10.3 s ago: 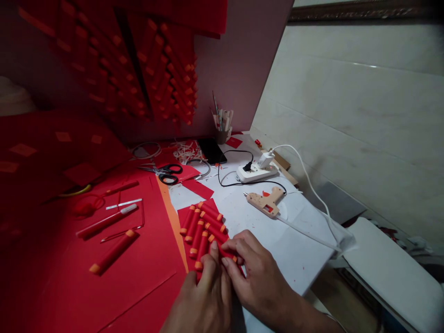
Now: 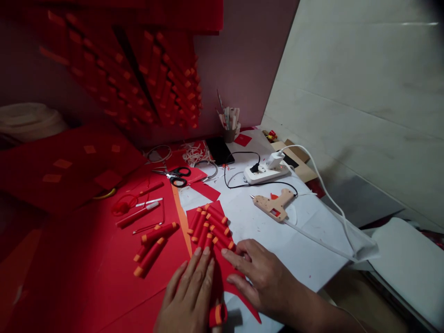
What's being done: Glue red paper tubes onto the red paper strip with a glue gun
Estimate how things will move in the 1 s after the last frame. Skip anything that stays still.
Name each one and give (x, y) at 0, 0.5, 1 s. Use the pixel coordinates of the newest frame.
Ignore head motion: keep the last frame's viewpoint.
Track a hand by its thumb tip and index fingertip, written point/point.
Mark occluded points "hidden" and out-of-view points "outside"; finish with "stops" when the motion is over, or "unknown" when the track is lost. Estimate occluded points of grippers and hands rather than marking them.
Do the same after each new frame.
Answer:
red paper tube with orange ends: (217, 315) (216, 322) (208, 317)
left hand: (200, 305)/(216, 265) (202, 306)/(216, 269) (201, 311)/(210, 297)
right hand: (235, 276)/(220, 254) (236, 275)/(221, 255) outside/(224, 310)

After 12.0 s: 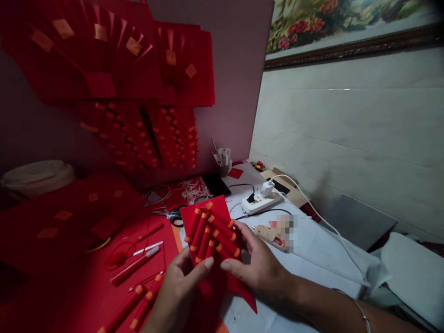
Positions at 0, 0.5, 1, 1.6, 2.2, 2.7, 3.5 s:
red paper strip with glued tubes: (214, 250) (220, 255) (220, 257) stops
left hand: (214, 256)/(214, 243) (226, 266)/(221, 259) (228, 272)/(220, 263) (231, 284)/(221, 264) (231, 285)/(225, 277) (227, 277)/(223, 271) (224, 278)/(224, 269)

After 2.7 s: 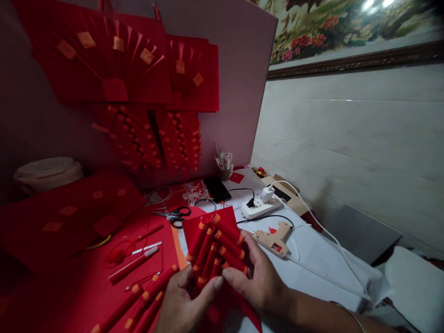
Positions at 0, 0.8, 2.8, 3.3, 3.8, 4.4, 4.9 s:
red paper strip with glued tubes: (218, 259) (218, 261) (238, 259) (237, 260) (231, 265) (223, 263) (219, 259)
left hand: (223, 279)/(220, 274) (221, 280)/(221, 272) (202, 262)/(216, 284) (206, 262)/(217, 286) (207, 258)/(218, 270) (217, 262)/(219, 255) (216, 261)/(215, 255)
right hand: (223, 271)/(225, 239) (219, 275)/(221, 247) (230, 238)/(221, 247) (229, 235)/(221, 245) (232, 237)/(222, 239) (226, 256)/(224, 239) (221, 262)/(220, 244)

